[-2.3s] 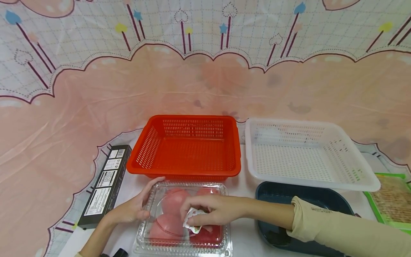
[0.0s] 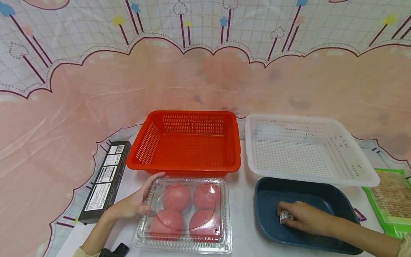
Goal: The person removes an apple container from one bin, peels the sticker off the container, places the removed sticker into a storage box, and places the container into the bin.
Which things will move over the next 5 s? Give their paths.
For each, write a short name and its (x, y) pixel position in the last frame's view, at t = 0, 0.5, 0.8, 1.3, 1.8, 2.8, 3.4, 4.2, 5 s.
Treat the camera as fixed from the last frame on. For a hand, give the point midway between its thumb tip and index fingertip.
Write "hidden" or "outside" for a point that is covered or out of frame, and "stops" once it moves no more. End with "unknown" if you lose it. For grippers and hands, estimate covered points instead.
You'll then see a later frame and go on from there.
right hand: (274, 219) (273, 218) (274, 218) (272, 211) (272, 209) (280, 217) (285, 220) (292, 222) (292, 215)

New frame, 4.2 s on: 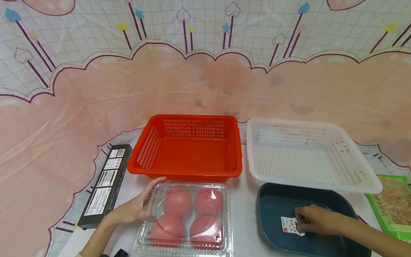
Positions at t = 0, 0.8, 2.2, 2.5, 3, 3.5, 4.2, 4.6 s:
clear plastic container of red apples: (186, 218) (186, 218) (187, 218) (194, 228) (202, 200) (207, 185) (204, 186) hidden
left hand: (156, 192) (157, 193) (155, 201) (153, 215) (158, 185) (165, 191) (166, 194) unknown
right hand: (294, 228) (294, 221) (220, 213) (231, 220) (244, 185) (241, 190) (235, 194) unknown

